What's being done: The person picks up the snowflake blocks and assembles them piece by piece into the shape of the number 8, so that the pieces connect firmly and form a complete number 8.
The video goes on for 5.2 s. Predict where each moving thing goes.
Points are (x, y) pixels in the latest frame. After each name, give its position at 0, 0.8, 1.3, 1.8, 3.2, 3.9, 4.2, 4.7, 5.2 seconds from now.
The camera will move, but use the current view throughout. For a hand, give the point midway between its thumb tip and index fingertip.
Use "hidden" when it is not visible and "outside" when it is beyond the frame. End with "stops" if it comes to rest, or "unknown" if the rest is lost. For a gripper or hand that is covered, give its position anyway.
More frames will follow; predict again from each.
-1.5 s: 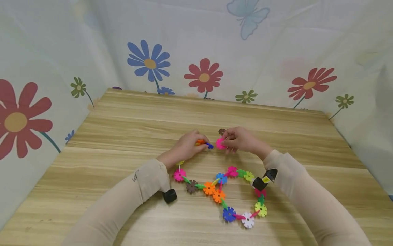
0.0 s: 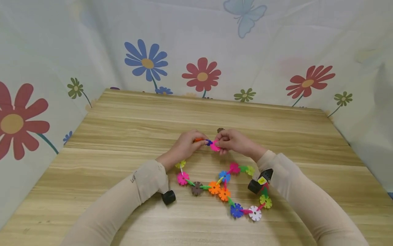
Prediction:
brown snowflake block: (220, 130) (220, 130) (221, 131) (221, 131) (218, 129) (221, 130) (221, 136) (217, 144) (215, 147)
right hand: (211, 143) (210, 141) (211, 138) (221, 129) (216, 129) (219, 131) (219, 137) (216, 145) (215, 148)

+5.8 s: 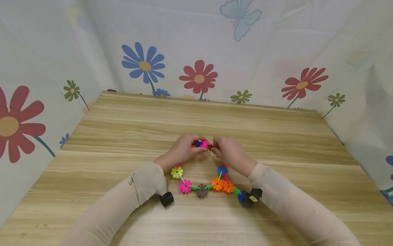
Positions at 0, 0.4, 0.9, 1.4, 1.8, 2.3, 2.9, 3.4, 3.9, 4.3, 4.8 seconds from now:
multicolored snowflake block chain: (220, 178) (220, 176) (220, 175) (219, 175) (220, 175) (223, 170) (222, 164) stops
pink snowflake block: (205, 143) (205, 145) (203, 144) (204, 145) (205, 146) (200, 148) (197, 150) (198, 156) (200, 161) stops
brown snowflake block: (211, 147) (209, 147) (210, 148) (211, 149) (211, 150) (208, 150) (206, 151) (206, 156) (208, 161) stops
left hand: (204, 144) (203, 146) (203, 144) (203, 145) (204, 147) (203, 148) (202, 150) (201, 157) (203, 163) stops
right hand: (209, 149) (208, 150) (214, 154) (214, 167) (213, 166) (216, 161) stops

